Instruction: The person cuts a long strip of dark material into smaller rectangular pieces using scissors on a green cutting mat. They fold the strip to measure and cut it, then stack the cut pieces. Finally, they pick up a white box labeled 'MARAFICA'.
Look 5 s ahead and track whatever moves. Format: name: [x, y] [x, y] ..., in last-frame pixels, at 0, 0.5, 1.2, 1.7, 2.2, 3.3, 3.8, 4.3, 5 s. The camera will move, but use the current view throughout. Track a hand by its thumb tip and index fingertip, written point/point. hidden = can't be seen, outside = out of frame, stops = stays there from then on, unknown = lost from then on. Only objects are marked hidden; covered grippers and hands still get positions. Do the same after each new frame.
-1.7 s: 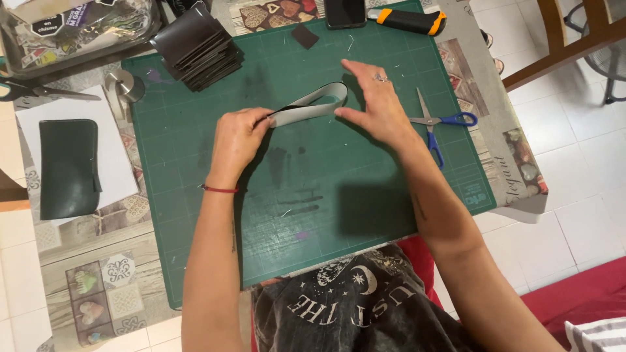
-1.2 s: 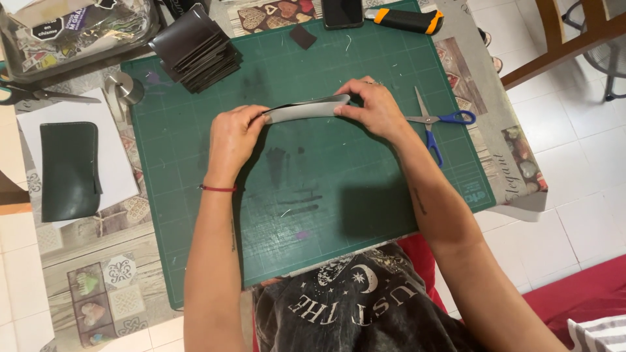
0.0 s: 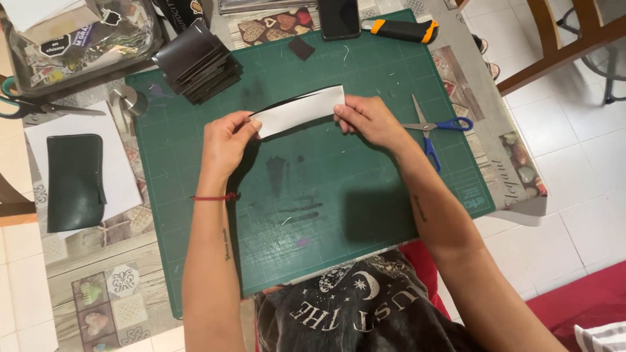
long dark strip with white backing: [298, 110] [301, 116] [309, 111] [312, 107] [314, 108] [306, 151] [309, 136] [314, 135] [310, 122]
left hand: [256, 124]/[259, 119] [258, 129]/[263, 123] [265, 120]/[269, 116] [267, 114]/[270, 106] [270, 115]/[270, 106] [285, 136]/[291, 130] [298, 134]/[306, 128] [298, 139]/[307, 130] [295, 130]/[299, 123]
right hand: [337, 106]/[339, 124] [342, 104]/[344, 111] [346, 93]/[365, 110] [350, 91]/[368, 107] [352, 90]/[368, 105] [324, 159]/[311, 162] [320, 136]/[324, 131] [322, 133]/[333, 132] [319, 129]/[316, 101]

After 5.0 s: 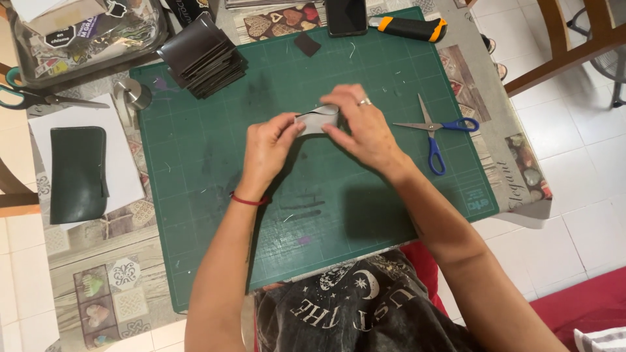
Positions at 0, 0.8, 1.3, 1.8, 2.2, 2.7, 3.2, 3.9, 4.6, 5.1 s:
long dark strip with white backing: [316, 120] [316, 125] [313, 123] [315, 126] [324, 132] [322, 127] [319, 121] [310, 114] [319, 121] [317, 123]
left hand: [300, 128]/[304, 121] [299, 127]/[303, 120] [295, 123]/[298, 114] [298, 126]/[300, 116] [306, 130]/[311, 122] [304, 126]/[307, 119] [302, 121]/[304, 114] [293, 115]/[298, 110] [312, 127]/[309, 110] [296, 128]/[297, 105]
right hand: [325, 127]/[323, 99] [326, 126]/[326, 124] [327, 121]/[344, 136] [333, 119]/[346, 133] [339, 113]/[351, 135] [338, 108]/[351, 132] [331, 110]/[337, 111] [318, 134]/[323, 89] [310, 142]/[309, 102] [321, 131]/[324, 93]

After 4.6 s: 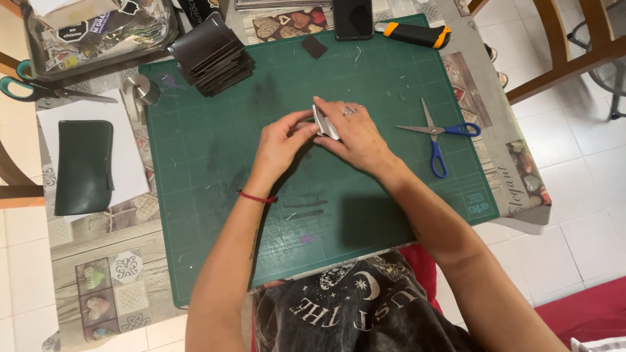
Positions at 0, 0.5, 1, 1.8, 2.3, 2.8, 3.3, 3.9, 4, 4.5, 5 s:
long dark strip with white backing: [324, 122] [321, 124] [316, 122] [316, 118] [262, 147] [259, 172] [247, 180] [241, 177] stops
blue-handled scissors: [434, 131] [434, 131] [434, 131] [434, 131] [434, 131] [434, 131] [434, 131] [435, 138] stops
left hand: [316, 128]/[314, 111] [300, 129]/[302, 106] [301, 125]/[299, 101] [272, 105]/[268, 79] [82, 213]/[68, 195] [131, 196]/[115, 180] [333, 138]/[340, 119] [332, 135]/[343, 112] [333, 136]/[343, 114] [339, 133]/[344, 114] [338, 131]/[342, 114]
right hand: [314, 143]/[315, 104] [325, 132]/[330, 95] [323, 130]/[326, 112] [361, 96]/[360, 68] [402, 73]/[398, 55] [373, 94]/[374, 89] [377, 93]/[377, 78] [436, 167]/[454, 144] [447, 168]/[458, 142] [457, 172]/[458, 150] [444, 168]/[455, 150]

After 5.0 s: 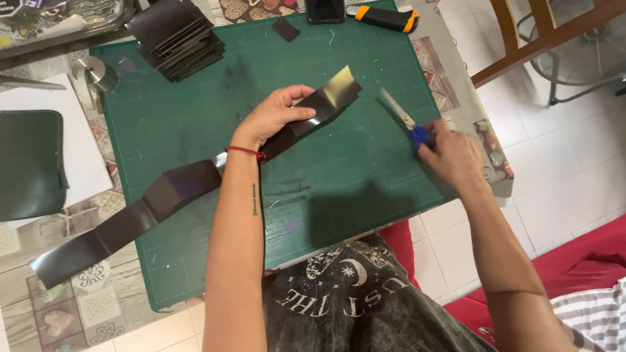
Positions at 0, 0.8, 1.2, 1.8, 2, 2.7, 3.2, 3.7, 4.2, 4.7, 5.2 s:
long dark strip with white backing: [217, 166] [217, 168] [216, 168] [219, 168] [218, 169] [208, 180] [204, 181] [217, 177] stops
blue-handled scissors: [409, 124] [347, 140] [348, 139] [350, 141] [349, 142] [348, 141] [355, 96] [400, 105] [359, 150] stops
left hand: [317, 113]/[321, 96] [323, 115]/[324, 115] [325, 107]/[327, 114] [326, 110]/[328, 120] [326, 109]/[327, 120] [327, 114]/[328, 125] [326, 116]/[327, 121] [319, 120]/[326, 103] [323, 122]/[329, 99] [327, 123]/[337, 97] [327, 127]/[339, 100]
right hand: [420, 148]/[429, 131] [352, 160]/[344, 161] [353, 160]/[346, 161] [353, 164]/[349, 164] [350, 165]/[348, 165] [347, 164]/[349, 167] [334, 128]/[344, 105] [380, 134]/[387, 121] [359, 177]/[359, 178] [354, 171]/[353, 171] [352, 171]/[356, 174]

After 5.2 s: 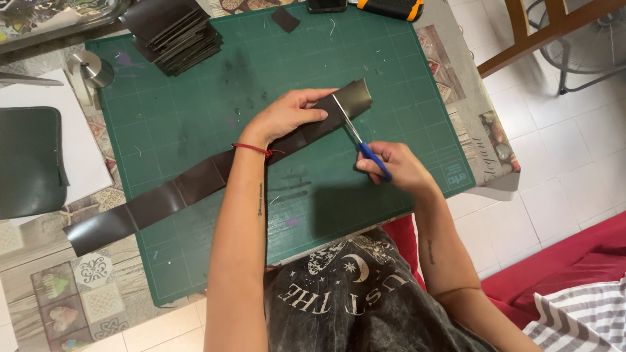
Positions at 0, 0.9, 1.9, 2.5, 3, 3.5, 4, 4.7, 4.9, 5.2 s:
long dark strip with white backing: [220, 169] [212, 175] [237, 161] [243, 166] [245, 168] [245, 167] [244, 166] [245, 165] [243, 169] [233, 175]
blue-handled scissors: [359, 140] [356, 135] [402, 66] [358, 145] [352, 136] stops
left hand: [329, 119]/[342, 91] [324, 106]/[328, 116] [321, 110]/[323, 106] [318, 110]/[317, 112] [321, 106]/[318, 108] stops
right hand: [355, 164]/[359, 167] [352, 160]/[356, 163] [369, 93]/[382, 78] [354, 173]/[362, 170] [350, 159]/[357, 163] stops

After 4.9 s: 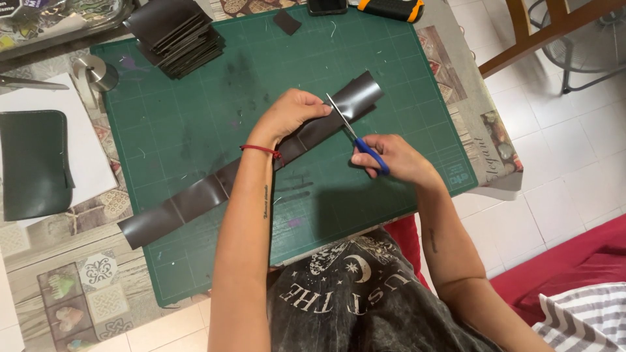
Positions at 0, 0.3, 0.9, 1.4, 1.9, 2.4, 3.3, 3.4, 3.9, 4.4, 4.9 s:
long dark strip with white backing: [245, 170] [235, 176] [233, 175] [271, 158] [282, 142] [291, 144] [290, 145] [290, 146] [290, 146] [293, 152] [270, 161]
blue-handled scissors: [355, 137] [355, 138] [362, 121] [391, 65] [391, 135] [365, 136] stops
left hand: [325, 111]/[322, 112] [324, 110]/[322, 112] [326, 113]/[323, 113] [327, 121]/[327, 113] [319, 105]/[317, 102] [329, 109]/[331, 109] [331, 104]/[331, 112] [331, 105]/[332, 113] [331, 107]/[331, 115] stops
right hand: [349, 161]/[360, 165] [348, 162]/[359, 166] [351, 148]/[355, 147] [362, 98]/[374, 80] [378, 159]/[383, 157] [358, 163]/[366, 164] [356, 161]/[362, 162] [356, 161]/[362, 162] [357, 161]/[366, 165] stops

